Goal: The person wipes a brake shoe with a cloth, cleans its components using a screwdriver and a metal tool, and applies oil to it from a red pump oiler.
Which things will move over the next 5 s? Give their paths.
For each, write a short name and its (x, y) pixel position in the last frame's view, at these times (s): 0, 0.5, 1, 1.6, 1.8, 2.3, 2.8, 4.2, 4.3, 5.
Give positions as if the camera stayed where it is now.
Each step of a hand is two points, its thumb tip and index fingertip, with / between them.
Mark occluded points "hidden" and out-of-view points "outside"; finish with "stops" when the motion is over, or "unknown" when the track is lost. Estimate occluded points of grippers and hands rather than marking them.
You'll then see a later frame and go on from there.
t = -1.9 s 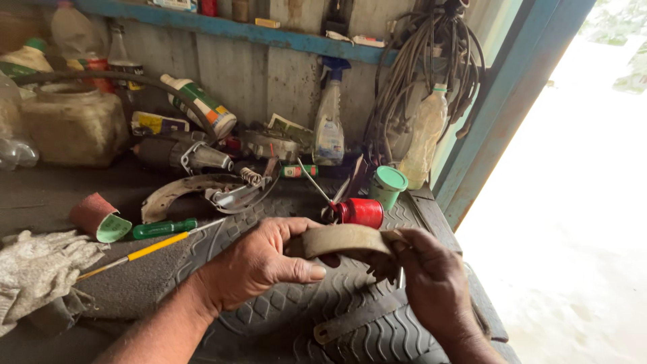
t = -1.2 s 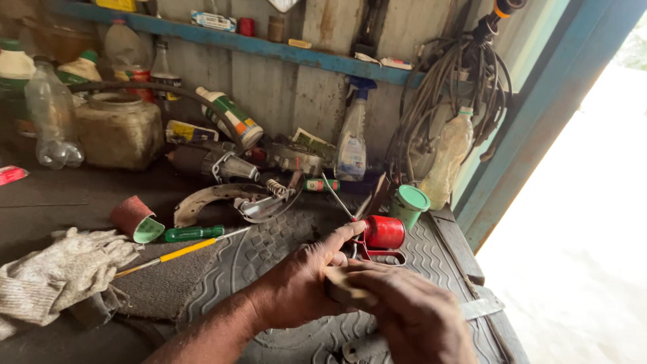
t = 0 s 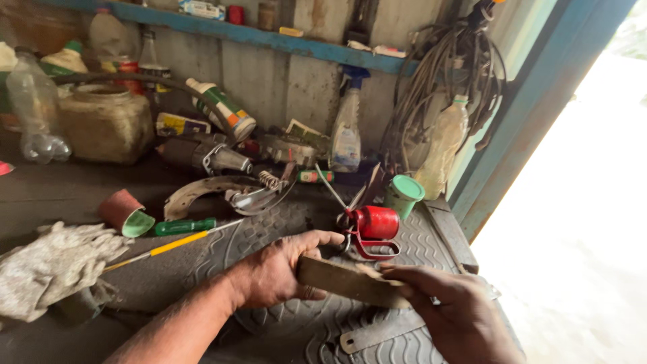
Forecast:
curved metal brake shoe: (349, 282) (350, 280) (353, 276) (363, 283) (367, 286) (342, 282) (341, 285) (344, 261) (342, 268) (335, 267)
small piece of sandpaper: (372, 271) (371, 270) (402, 271) (394, 266) (388, 269) (392, 260) (370, 273) (400, 265) (404, 263) (373, 254)
left hand: (324, 302)/(343, 242) (325, 300)/(345, 249) (324, 295)/(337, 250) (346, 316)/(369, 255) (364, 313)/(377, 265) (319, 299)/(339, 276) (307, 296)/(343, 277) (335, 277)/(327, 259) (336, 272)/(330, 260) (328, 211)/(369, 263)
right hand: (394, 287)/(381, 266) (397, 287)/(379, 264) (418, 281)/(413, 272) (411, 274)/(398, 264) (402, 278)/(391, 266) (410, 271)/(403, 259) (388, 283)/(379, 274) (413, 265)/(408, 259) (418, 262)/(414, 254) (387, 275)/(376, 251)

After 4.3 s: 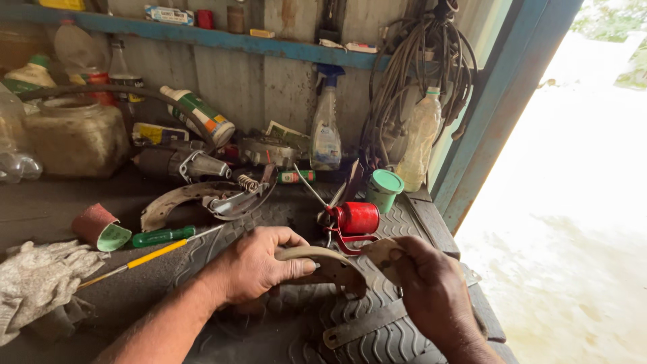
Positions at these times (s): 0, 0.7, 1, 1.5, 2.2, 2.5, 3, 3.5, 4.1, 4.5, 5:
curved metal brake shoe: (321, 265) (313, 265) (317, 264) (302, 273) (297, 279) (290, 286) (294, 275) (296, 276) (299, 273) (299, 272) (303, 294)
small piece of sandpaper: (383, 255) (351, 249) (355, 244) (315, 247) (297, 247) (289, 251) (289, 266) (309, 251) (322, 247) (328, 250) (317, 272)
left hand: (314, 269)/(309, 257) (302, 209)/(348, 257) (300, 206)/(357, 248) (284, 191)/(353, 245) (272, 199)/(340, 246) (267, 197)/(339, 240) (270, 198)/(343, 249) (269, 204)/(342, 254) (274, 203)/(350, 256) (304, 219)/(346, 249) (330, 255)/(308, 261)
right hand: (396, 253)/(392, 246) (365, 268)/(354, 245) (368, 262)/(360, 239) (331, 270)/(312, 243) (318, 276)/(306, 248) (329, 275)/(306, 257) (317, 288)/(294, 268) (334, 275)/(316, 251) (342, 270)/(326, 245) (341, 267)/(328, 245) (335, 285)/(318, 259)

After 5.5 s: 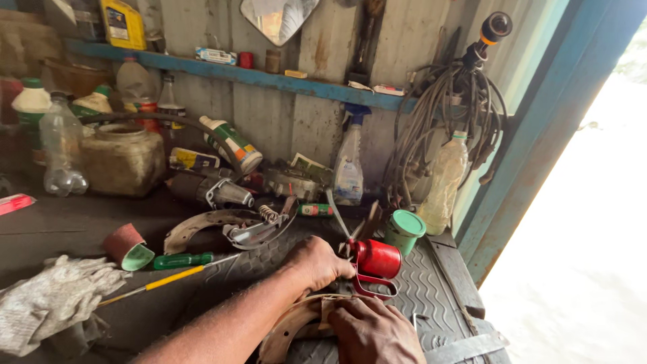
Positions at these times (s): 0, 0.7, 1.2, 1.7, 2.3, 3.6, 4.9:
curved metal brake shoe: (298, 315) (303, 321) (293, 324) (329, 318) (322, 324) (312, 325) (270, 335)
small piece of sandpaper: (330, 310) (329, 322) (320, 321) (376, 286) (427, 275) (435, 296) (294, 342)
red pump oil can: (377, 259) (317, 184) (336, 218) (332, 214) stops
left hand: (350, 275)/(329, 273) (314, 175)/(302, 177) (328, 201)/(320, 203) (333, 244)/(322, 236) (313, 311)/(303, 307) (298, 335)/(293, 324) outside/(308, 320)
right hand: (342, 336)/(327, 316) (339, 335)/(334, 319) (348, 334)/(332, 311) (395, 292)/(387, 285) (437, 270)/(431, 264) (445, 278)/(436, 275) (320, 355)/(295, 343)

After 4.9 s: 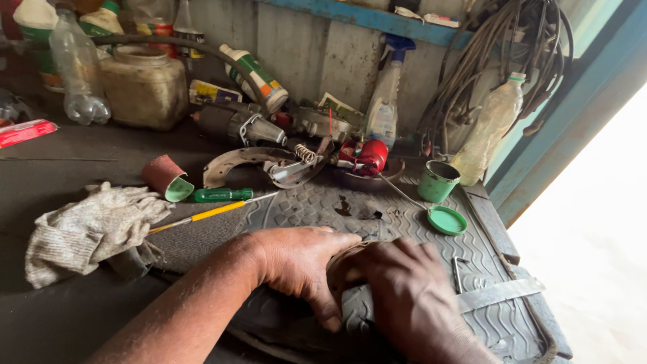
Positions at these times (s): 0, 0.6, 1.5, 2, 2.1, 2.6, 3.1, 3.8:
curved metal brake shoe: (342, 263) (351, 254) (356, 247) (366, 246) (363, 247) (361, 245) (374, 246) (428, 227)
small piece of sandpaper: (349, 273) (353, 266) (356, 266) (358, 276) (354, 265) (356, 258) (356, 253) (391, 241)
left hand: (330, 330)/(364, 253) (332, 314)/(371, 238) (335, 300)/(365, 212) (334, 295)/(375, 232) (335, 295)/(372, 237) (342, 290)/(382, 240) (356, 285)/(369, 212) (349, 266)/(366, 214)
right hand: (376, 286)/(349, 273) (377, 285)/(352, 274) (388, 282)/(357, 268) (381, 291)/(346, 273) (394, 270)/(363, 254) (384, 283)/(354, 268) (392, 267)/(357, 246) (411, 268)/(389, 253)

